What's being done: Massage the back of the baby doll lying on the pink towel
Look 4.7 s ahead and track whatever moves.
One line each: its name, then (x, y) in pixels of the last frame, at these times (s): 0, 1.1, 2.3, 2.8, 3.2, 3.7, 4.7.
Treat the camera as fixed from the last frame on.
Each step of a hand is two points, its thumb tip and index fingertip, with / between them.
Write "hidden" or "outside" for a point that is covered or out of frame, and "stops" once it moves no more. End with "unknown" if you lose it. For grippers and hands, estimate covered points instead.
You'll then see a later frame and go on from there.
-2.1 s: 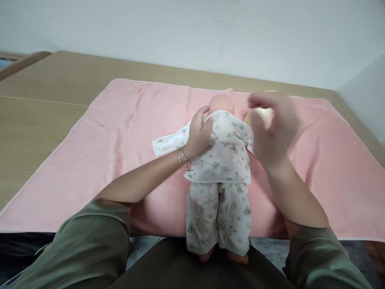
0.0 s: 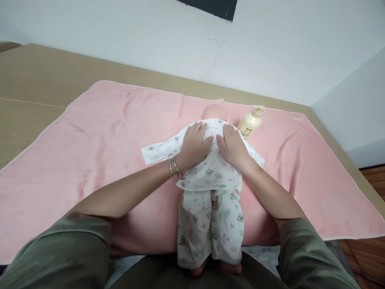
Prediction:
left hand: (211, 137)/(209, 128) (212, 143)/(210, 130) (213, 139)/(211, 135) (213, 142)/(210, 134) (213, 143)/(210, 133) (212, 138)/(209, 135) (211, 134)/(208, 137)
right hand: (217, 136)/(223, 126) (217, 134)/(221, 130) (219, 139)/(219, 132) (218, 137)/(220, 135) (219, 134)/(221, 139) (219, 139)/(223, 142) (216, 138)/(218, 137)

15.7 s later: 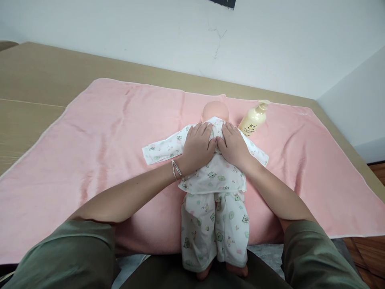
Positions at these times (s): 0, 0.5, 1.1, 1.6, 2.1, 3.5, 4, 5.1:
left hand: (213, 138)/(213, 126) (214, 139)/(212, 126) (214, 141)/(213, 132) (215, 144)/(212, 130) (212, 139)/(211, 129) (212, 138)/(212, 126) (212, 139)/(212, 126) (245, 86)/(252, 90)
right hand: (218, 137)/(220, 124) (218, 137)/(219, 124) (218, 137)/(219, 132) (221, 134)/(221, 131) (220, 140)/(220, 130) (219, 136)/(214, 126) (219, 137)/(214, 125) (257, 110)/(254, 101)

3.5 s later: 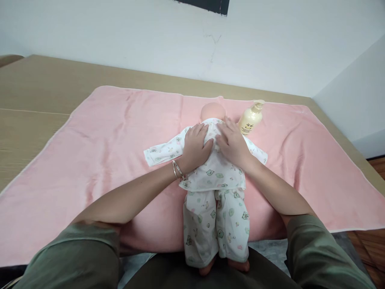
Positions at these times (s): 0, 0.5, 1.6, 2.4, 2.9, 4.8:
left hand: (210, 139)/(210, 127) (210, 139)/(210, 127) (239, 87)/(247, 91) (222, 113)/(232, 111) (215, 121)/(222, 103) unknown
right hand: (217, 136)/(212, 126) (217, 137)/(211, 126) (252, 110)/(250, 101) (237, 113)/(250, 96) (209, 135)/(198, 109) (172, 226)/(192, 139)

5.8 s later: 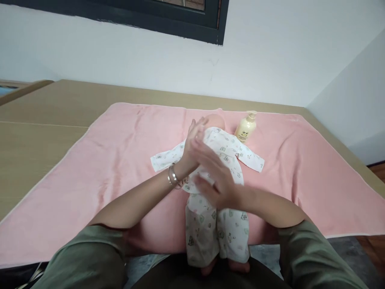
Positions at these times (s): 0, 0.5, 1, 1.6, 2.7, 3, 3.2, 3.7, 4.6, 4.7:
right hand: (194, 177)/(181, 148) (210, 144)/(212, 131) (209, 146)/(215, 132) (211, 147)/(218, 134) (217, 142)/(221, 134) (218, 142)/(218, 137) (218, 140)/(219, 134) (217, 140)/(217, 136) (215, 144)/(217, 132) (215, 146)/(216, 133)

